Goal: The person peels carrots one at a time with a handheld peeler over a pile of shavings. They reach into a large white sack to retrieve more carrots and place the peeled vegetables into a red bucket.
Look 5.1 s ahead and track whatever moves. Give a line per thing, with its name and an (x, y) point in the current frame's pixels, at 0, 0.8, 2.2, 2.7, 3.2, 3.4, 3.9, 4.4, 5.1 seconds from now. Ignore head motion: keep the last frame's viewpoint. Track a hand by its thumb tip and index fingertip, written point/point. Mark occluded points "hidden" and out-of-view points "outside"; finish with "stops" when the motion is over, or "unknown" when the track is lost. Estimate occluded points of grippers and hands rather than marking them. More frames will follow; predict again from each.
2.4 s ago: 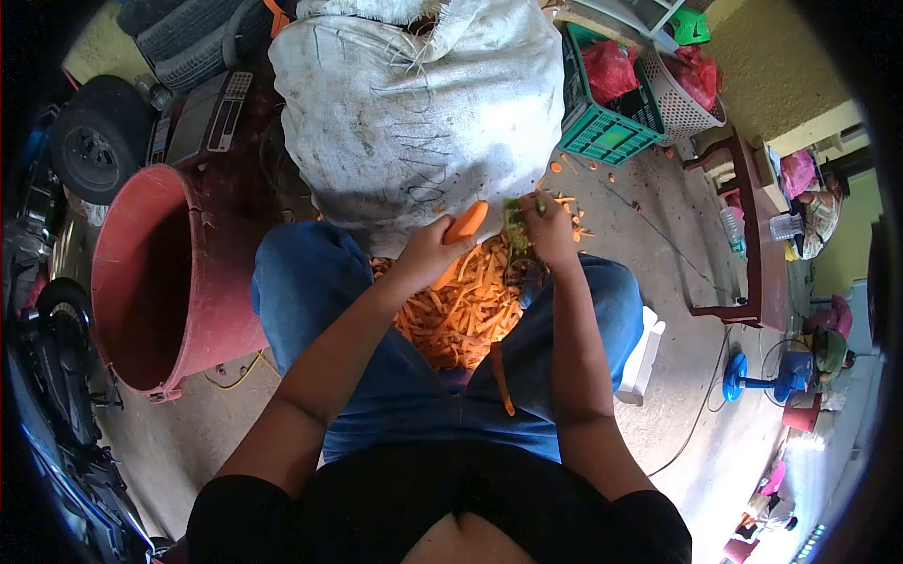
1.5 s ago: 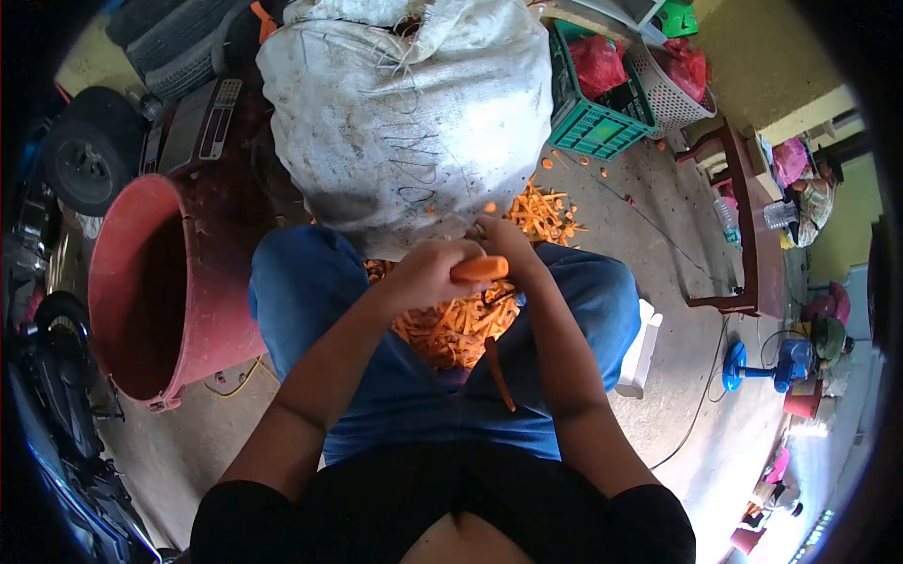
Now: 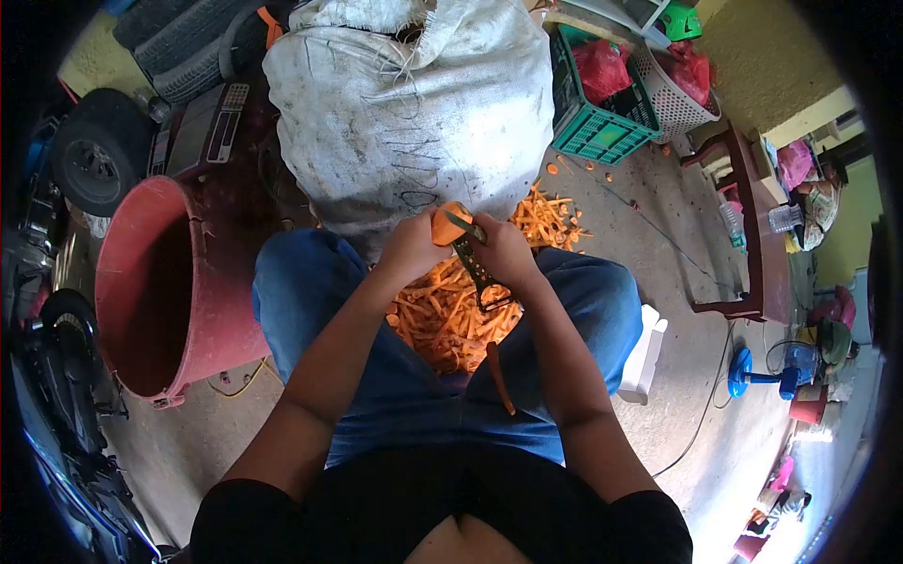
orange carrot: (446, 226) (452, 230) (465, 261) (431, 234) hidden hidden hidden hidden hidden
green handheld peeler: (476, 268) (479, 273) (491, 288) (465, 292) (475, 270) (530, 244) (556, 206) stops
small knife: (464, 226) (473, 228) hidden hidden hidden hidden hidden (563, 170) (558, 169)
left hand: (449, 247)/(442, 211) (455, 251)/(450, 216) (468, 286)/(474, 254) (437, 250)/(432, 221) (206, 212)/(186, 193) (283, 120)/(283, 98) (404, 63)/(397, 58) (415, 69)/(399, 60) (400, 72)/(387, 60)
right hand: (469, 237)/(476, 228) (477, 236)/(480, 227) (483, 229)/(487, 226) (460, 269)/(459, 265) (468, 246)/(470, 237) (521, 211)/(522, 210) (565, 175)/(569, 180) (561, 179)/(566, 181) (556, 178)/(560, 183)

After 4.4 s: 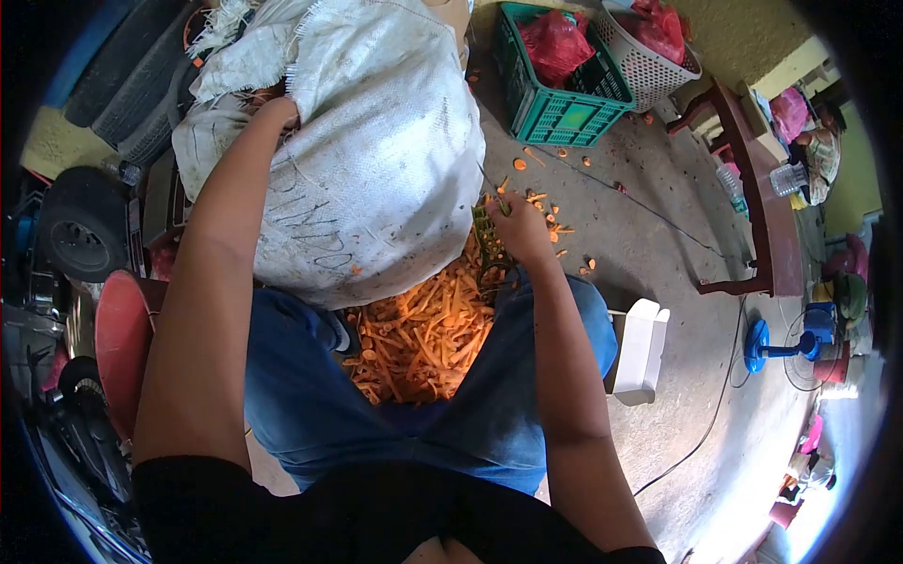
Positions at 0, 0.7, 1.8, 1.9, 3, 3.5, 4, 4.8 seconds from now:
large orange carrot: hidden hidden (203, 141) (204, 142) (230, 294) (376, 316) (392, 328) (381, 332)
green handheld peeler: (490, 243) (483, 243) (472, 248) (469, 253) (459, 281) (437, 273) (386, 300) (375, 298)
small knife: (494, 190) (486, 192) (470, 198) (465, 201) hidden (491, 232) (418, 266) (404, 264)
left hand: (316, 109)/(302, 101) (298, 120)/(288, 106) (195, 164)/(190, 157) (204, 162)/(186, 158) (214, 304)/(234, 282) (355, 298)/(393, 311) (375, 299)/(398, 305) (364, 297)/(386, 297)
right hand: (491, 204)/(502, 201) (483, 205)/(493, 207) (466, 214)/(479, 214) (464, 219)/(477, 220) (447, 249)/(459, 242) (450, 234)/(445, 239) (396, 260)/(405, 260) (387, 256)/(391, 260)

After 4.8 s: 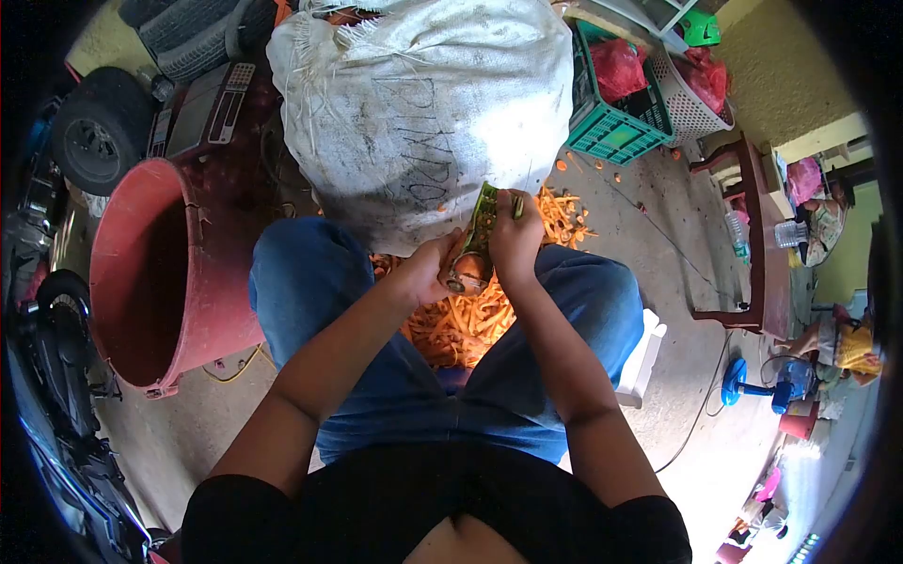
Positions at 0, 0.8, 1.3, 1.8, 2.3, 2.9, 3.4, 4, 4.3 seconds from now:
large orange carrot: (468, 266) (463, 239) (485, 269) (461, 234) (459, 255) (461, 242) (478, 262) (479, 267) (469, 251)
green handheld peeler: (480, 230) (493, 220) (546, 198) (499, 215) (476, 233) (491, 222) (596, 197) (557, 199) (533, 211)
small knife: (518, 204) (551, 191) (578, 194) (554, 188) (520, 209) (543, 200) (640, 205) (598, 193) (589, 194)
left hand: (459, 229)/(482, 234) (456, 224)/(479, 225) (470, 242)/(492, 254) (449, 218)/(472, 226) (455, 221)/(478, 228) (455, 219)/(478, 233) (470, 240)/(491, 261) (472, 239)/(491, 256) (460, 229)/(482, 241)
right hand: (506, 193)/(503, 199) (525, 184)/(512, 189) (572, 181)/(565, 190) (530, 180)/(522, 188) (505, 196)/(501, 198) (522, 192)/(510, 199) (622, 193)/(609, 194) (587, 184)/(580, 194) (562, 186)/(550, 189)

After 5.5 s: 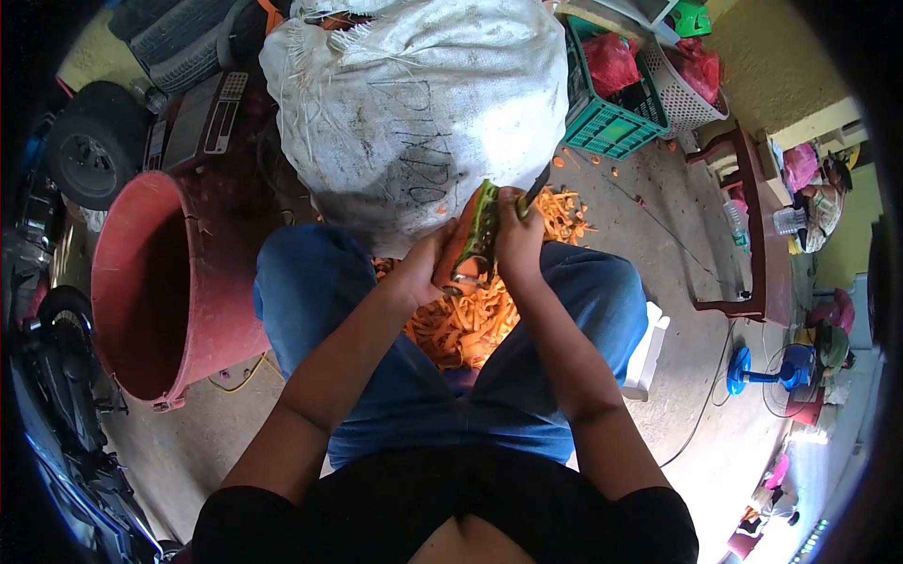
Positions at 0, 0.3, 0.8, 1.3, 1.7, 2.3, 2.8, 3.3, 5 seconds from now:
large orange carrot: (456, 248) (465, 266) (460, 258) (475, 270) (463, 276) (454, 259) (486, 282) (472, 250) (462, 263)
green handheld peeler: (480, 230) (491, 219) (492, 225) (591, 191) (475, 231) (482, 230) (579, 195) (531, 202) (470, 231)
small knife: (533, 190) (530, 201) (549, 191) (643, 183) (512, 206) (527, 193) (626, 184) (581, 175) (509, 203)
left hand: (457, 221)/(481, 228) (464, 229)/(485, 243) (466, 217)/(485, 233) (474, 236)/(490, 253) (465, 230)/(483, 245) (460, 225)/(481, 229) (484, 245)/(501, 268) (460, 224)/(483, 235) (455, 222)/(479, 230)
right hand: (504, 190)/(495, 198) (520, 186)/(517, 192) (516, 192)/(510, 199) (624, 173)/(610, 175) (503, 190)/(501, 193) (501, 186)/(498, 192) (605, 173)/(593, 183) (560, 166)/(551, 172) (496, 190)/(497, 195)

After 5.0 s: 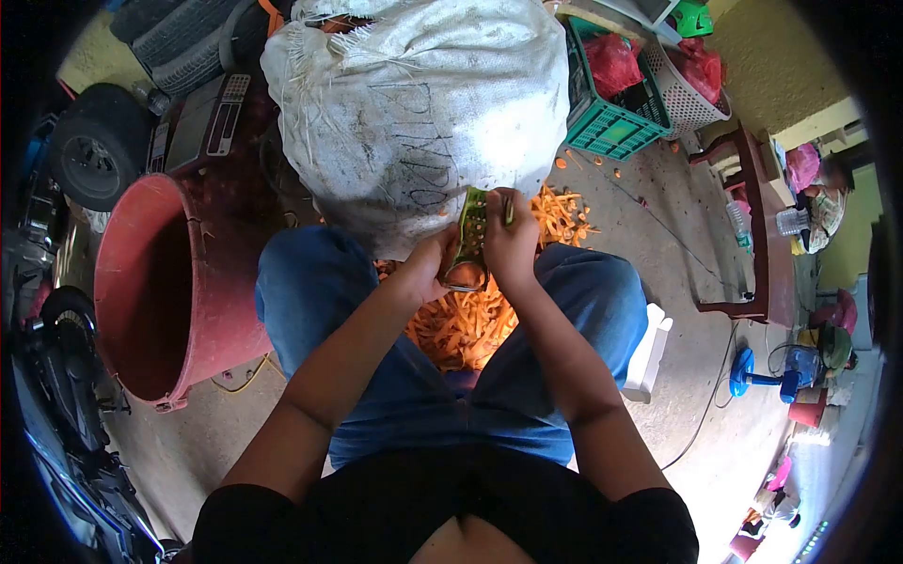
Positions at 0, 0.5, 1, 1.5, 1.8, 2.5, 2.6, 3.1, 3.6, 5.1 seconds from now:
large orange carrot: (463, 265) (488, 288) (460, 245) (495, 292) (467, 247) (478, 270) (470, 256) (490, 291) (451, 260) (471, 263)
green handheld peeler: (470, 234) (552, 190) (483, 225) (581, 189) (514, 210) (583, 192) (544, 202) (581, 186) (472, 236) (591, 192)
small knife: (509, 206) (587, 184) (531, 197) (621, 184) (570, 183) (634, 183) (596, 189) (619, 187) (516, 201) (648, 187)
left hand: (455, 225)/(479, 232) (489, 262)/(505, 264) (456, 223)/(477, 229) (487, 260)/(506, 280) (464, 225)/(485, 236) (480, 251)/(498, 270) (468, 236)/(487, 251) (487, 268)/(499, 287) (458, 222)/(480, 230) (476, 239)/(492, 258)
right hand: (496, 193)/(497, 197) (578, 170)/(574, 182) (508, 186)/(505, 190) (606, 168)/(598, 181) (540, 180)/(532, 187) (610, 177)/(597, 180) (578, 176)/(565, 182) (607, 173)/(596, 182) (496, 194)/(493, 200) (624, 176)/(610, 179)

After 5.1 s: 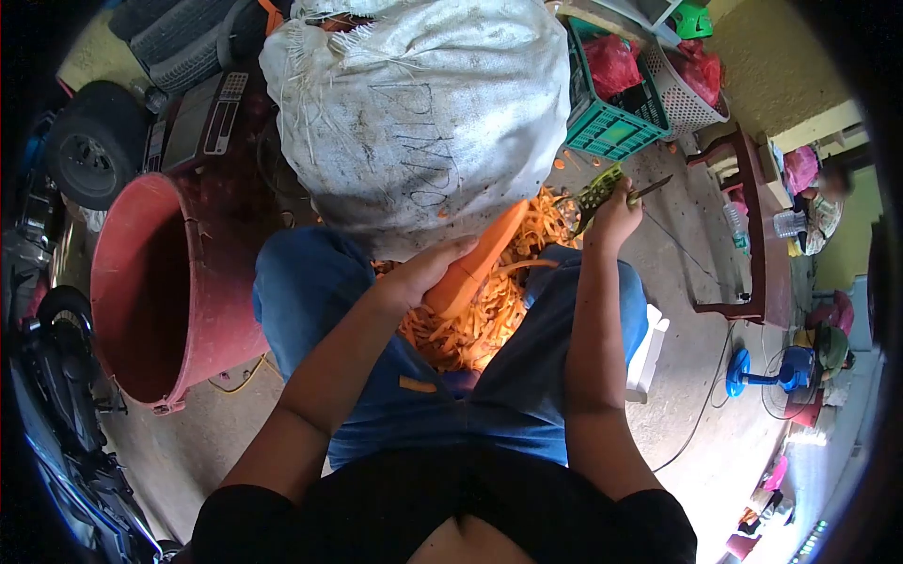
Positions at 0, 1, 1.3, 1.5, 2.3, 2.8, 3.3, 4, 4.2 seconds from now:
large orange carrot: (471, 265) (472, 239) (492, 251) (501, 273) (466, 212) (458, 224) (451, 218) (464, 236) (463, 234)
green handheld peeler: (591, 195) (515, 255) (516, 260) (498, 237) (500, 250) (488, 263) (485, 262) (495, 272) (493, 269)
small knife: (648, 190) (514, 209) (511, 195) (499, 214) (526, 177) (496, 210) (477, 218) (493, 230) (495, 223)
left hand: (477, 241)/(493, 260) (483, 237)/(476, 230) (492, 265)/(485, 245) (498, 293)/(501, 265) (441, 224)/(442, 208) (463, 252)/(457, 230) (460, 249)/(455, 231) (472, 263)/(471, 228) (467, 256)/(462, 219)
right hand: (624, 179)/(610, 182) (506, 215)/(507, 208) (510, 209)/(514, 204) (492, 225)/(493, 221) (499, 201)/(491, 195) (480, 210)/(484, 209) (478, 229)/(484, 220) (485, 227)/(486, 215) (485, 223)/(488, 214)

